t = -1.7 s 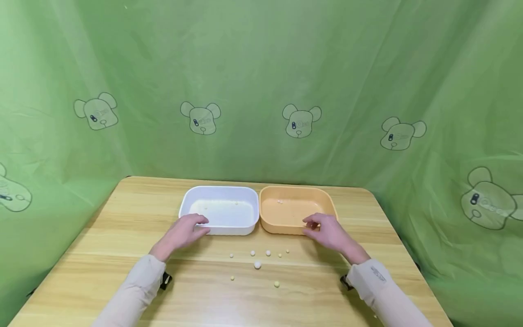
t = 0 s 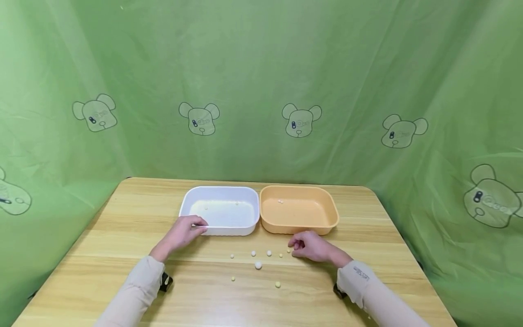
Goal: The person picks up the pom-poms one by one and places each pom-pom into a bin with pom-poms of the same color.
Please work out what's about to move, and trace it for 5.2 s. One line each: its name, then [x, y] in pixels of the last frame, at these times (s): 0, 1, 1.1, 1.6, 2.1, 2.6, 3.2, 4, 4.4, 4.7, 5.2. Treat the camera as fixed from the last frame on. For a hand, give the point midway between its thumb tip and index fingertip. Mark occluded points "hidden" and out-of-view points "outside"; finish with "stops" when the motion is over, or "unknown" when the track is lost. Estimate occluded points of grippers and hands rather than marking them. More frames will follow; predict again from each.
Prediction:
small yellow pom-pom: [288, 252] [288, 250] [288, 251] [289, 251] [287, 245] [282, 236] [272, 224] [259, 214] [252, 212] [249, 211] [247, 210]
right hand: [303, 249] [300, 250] [300, 250] [301, 250] [300, 245] [294, 235] [285, 223] [272, 212] [266, 210] [264, 209] [262, 208]

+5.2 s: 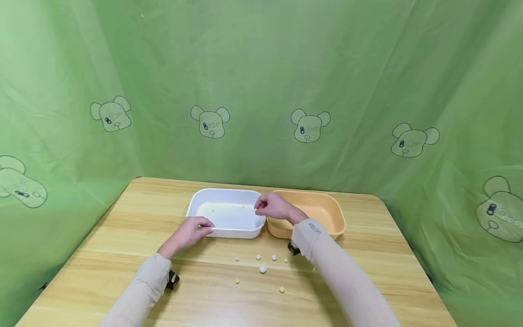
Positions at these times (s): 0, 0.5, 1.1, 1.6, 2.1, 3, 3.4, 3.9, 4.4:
small yellow pom-pom: [255, 212] [252, 211] [250, 209] [240, 211] stops
right hand: [269, 211] [266, 211] [265, 210] [265, 206] [266, 203] [278, 211] [289, 226] [299, 250] [299, 278]

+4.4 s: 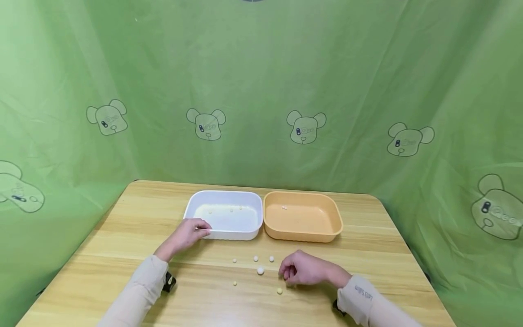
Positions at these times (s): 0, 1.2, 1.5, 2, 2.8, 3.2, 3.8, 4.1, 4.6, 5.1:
medium yellow pom-pom: [279, 291] [280, 290] [279, 291] [283, 286] [286, 272] [285, 261] [283, 242] [283, 235] [280, 225] [277, 218]
right hand: [296, 278] [292, 290] [291, 291] [294, 286] [298, 273] [298, 262] [295, 244] [295, 238] [291, 228] [288, 219]

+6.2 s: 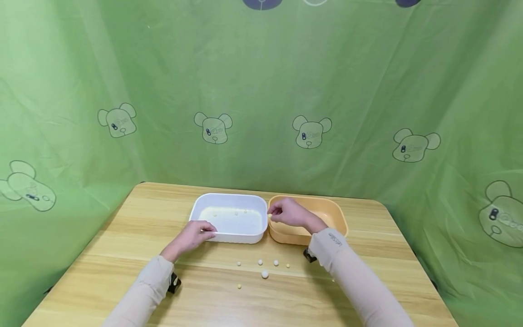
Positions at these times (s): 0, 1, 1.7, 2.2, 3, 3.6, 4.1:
medium yellow pom-pom: [270, 215] [263, 216] [260, 215] [259, 213] [259, 209] [260, 226] [260, 226]
right hand: [282, 216] [274, 216] [273, 216] [272, 213] [272, 210] [273, 208] [282, 220]

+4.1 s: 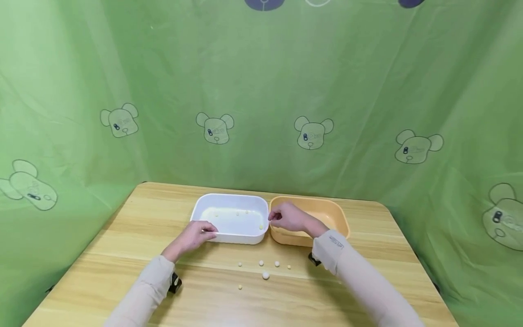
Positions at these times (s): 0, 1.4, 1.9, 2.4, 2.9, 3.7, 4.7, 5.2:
small yellow pom-pom: [289, 267] [289, 267] [290, 267] [289, 267] [290, 267] [283, 258] [276, 239] [272, 231]
right hand: [283, 221] [305, 265] [302, 267] [301, 266] [300, 267] [294, 258] [286, 240] [282, 232]

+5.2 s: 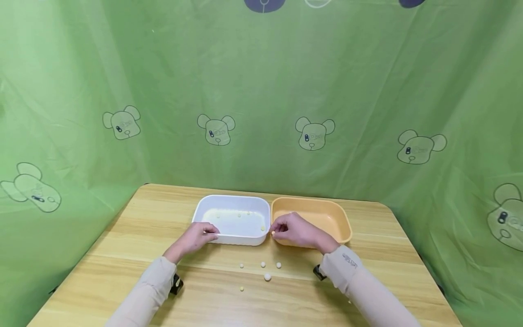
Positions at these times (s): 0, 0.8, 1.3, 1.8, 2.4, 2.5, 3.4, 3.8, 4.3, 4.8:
small yellow pom-pom: [273, 233] [266, 223] [262, 219] [261, 216] [261, 216] [261, 215] [260, 212] [252, 214] stops
right hand: [284, 233] [278, 224] [274, 220] [273, 217] [274, 217] [274, 216] [273, 212] [271, 211] [272, 211] [274, 214]

